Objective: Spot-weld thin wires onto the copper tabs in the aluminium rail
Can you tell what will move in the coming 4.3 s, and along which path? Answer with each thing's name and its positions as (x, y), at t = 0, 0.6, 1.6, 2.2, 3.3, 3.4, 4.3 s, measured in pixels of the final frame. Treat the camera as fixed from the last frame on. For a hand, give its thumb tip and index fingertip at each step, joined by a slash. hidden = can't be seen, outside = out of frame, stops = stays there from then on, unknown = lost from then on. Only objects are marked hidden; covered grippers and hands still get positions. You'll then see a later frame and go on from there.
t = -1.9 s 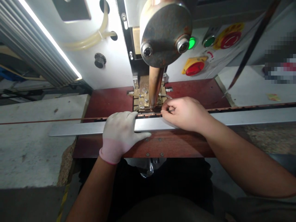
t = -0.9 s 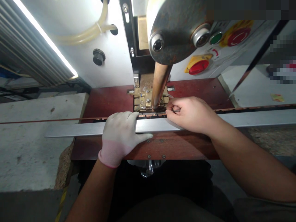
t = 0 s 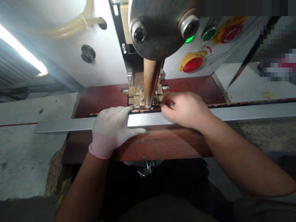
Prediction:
long aluminium rail with copper tabs: (150, 120) (149, 120) (149, 130) (151, 131) (152, 123) (152, 123) (151, 120)
thin flat copper wire: (169, 104) (168, 107) (171, 112) (162, 113) (167, 109) (168, 109) (168, 106)
left hand: (147, 131)/(131, 113) (133, 132)/(120, 113) (135, 138)/(119, 120) (144, 136)/(128, 120) (146, 135)/(129, 118) (146, 135)/(129, 118) (148, 130)/(130, 116)
right hand: (164, 105)/(163, 105) (164, 109)/(162, 110) (162, 116)/(164, 119) (157, 115)/(156, 115) (163, 109)/(161, 110) (163, 110)/(161, 111) (163, 106)/(162, 107)

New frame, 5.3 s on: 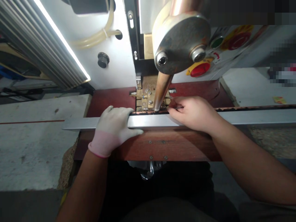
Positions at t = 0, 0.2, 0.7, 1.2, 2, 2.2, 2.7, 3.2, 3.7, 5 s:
long aluminium rail with copper tabs: (159, 121) (160, 121) (160, 126) (161, 130) (162, 130) (161, 125) (161, 122) (161, 121) (160, 121) (163, 131)
thin flat copper wire: (176, 108) (177, 108) (178, 109) (182, 106) (175, 115) (174, 114) (175, 110) (176, 110) (176, 109) (175, 116)
left hand: (144, 132)/(136, 113) (143, 132)/(131, 115) (143, 135)/(131, 117) (146, 136)/(132, 119) (155, 134)/(142, 118) (158, 135)/(141, 118) (159, 133)/(142, 119) (160, 130)/(142, 117) (144, 130)/(131, 116) (153, 139)/(135, 119)
right hand: (171, 108)/(170, 111) (171, 109)/(170, 110) (173, 109)/(171, 111) (176, 107)/(174, 109) (171, 115)/(169, 117) (170, 113)/(168, 115) (170, 110)/(169, 111) (171, 109)/(170, 110) (171, 109)/(169, 111) (171, 116)/(170, 119)

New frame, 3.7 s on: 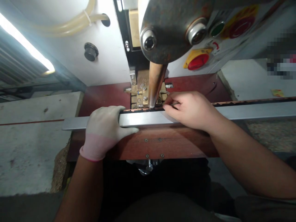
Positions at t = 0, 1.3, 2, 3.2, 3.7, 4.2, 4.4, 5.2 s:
long aluminium rail with copper tabs: (155, 118) (159, 129) (159, 130) (160, 131) (160, 130) (160, 129) stops
thin flat copper wire: (173, 105) (171, 113) (170, 113) (170, 115) (172, 116) (177, 114) stops
left hand: (139, 129)/(125, 113) (148, 137)/(129, 117) (151, 135)/(133, 115) (141, 134)/(140, 116) (142, 135)/(140, 115) (145, 134)/(139, 115) (144, 134)/(139, 115) (149, 133)/(136, 113)
right hand: (167, 106)/(165, 108) (167, 113)/(165, 116) (165, 113)/(164, 115) (165, 116)/(164, 118) (167, 117)/(167, 119) (173, 114)/(176, 116) (172, 115)/(175, 117) (170, 116)/(173, 118)

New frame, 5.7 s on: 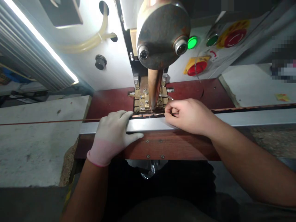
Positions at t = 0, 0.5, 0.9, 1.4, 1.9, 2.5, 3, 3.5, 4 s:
long aluminium rail with copper tabs: (159, 124) (159, 123) (159, 120) (159, 120) (159, 120) (161, 130) stops
thin flat copper wire: (173, 113) (174, 111) (174, 109) (174, 109) (176, 108) (172, 113) (168, 117) (174, 116) (175, 117)
left hand: (141, 134)/(132, 115) (141, 135)/(126, 117) (143, 131)/(128, 115) (142, 131)/(127, 115) (143, 131)/(127, 112) (142, 137)/(126, 119) (151, 137)/(141, 118) stops
right hand: (168, 115)/(168, 117) (169, 114)/(170, 116) (170, 111)/(171, 113) (170, 112)/(171, 113) (170, 110)/(170, 111) (168, 114)/(167, 116) (163, 117)/(161, 118) (169, 115)/(172, 118) (170, 117)/(172, 120)

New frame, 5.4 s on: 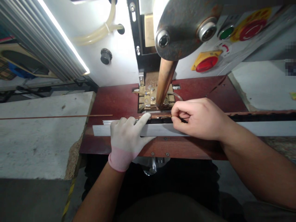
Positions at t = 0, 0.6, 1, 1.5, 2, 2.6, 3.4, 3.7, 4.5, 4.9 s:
long aluminium rail with copper tabs: (167, 129) (166, 126) (167, 120) (166, 119) (165, 117) (166, 117) (169, 129) stops
thin flat copper wire: (181, 118) (180, 116) (180, 110) (180, 108) (179, 108) (179, 107) (184, 112) (176, 115) stops
left hand: (157, 135)/(146, 115) (159, 132)/(141, 115) (163, 130)/(145, 114) (162, 127)/(147, 111) (162, 128)/(144, 112) (151, 127)/(134, 117) (152, 134)/(135, 127) (159, 132)/(142, 127) (159, 134)/(149, 113) (160, 134)/(149, 112)
right hand: (176, 118)/(178, 121) (175, 115)/(177, 117) (176, 110)/(176, 111) (176, 107)/(178, 108) (175, 107)/(176, 107) (175, 107)/(176, 108) (178, 111)/(177, 114) (171, 113)/(170, 115) stops

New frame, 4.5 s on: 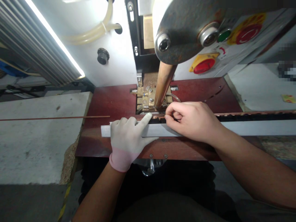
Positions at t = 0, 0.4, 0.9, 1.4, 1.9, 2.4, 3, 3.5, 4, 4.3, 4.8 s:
thin flat copper wire: (174, 117) (175, 117) (175, 117) (176, 119) (176, 117) (180, 117) (181, 114) (180, 114) (180, 117) (179, 118) (179, 120)
right hand: (170, 116)/(169, 118) (170, 115)/(170, 117) (171, 116)/(173, 118) (172, 118)/(174, 119) (172, 118)/(175, 119) (176, 118)/(180, 119) (175, 114)/(177, 117) (175, 115)/(176, 117) (175, 118)/(178, 120) stops

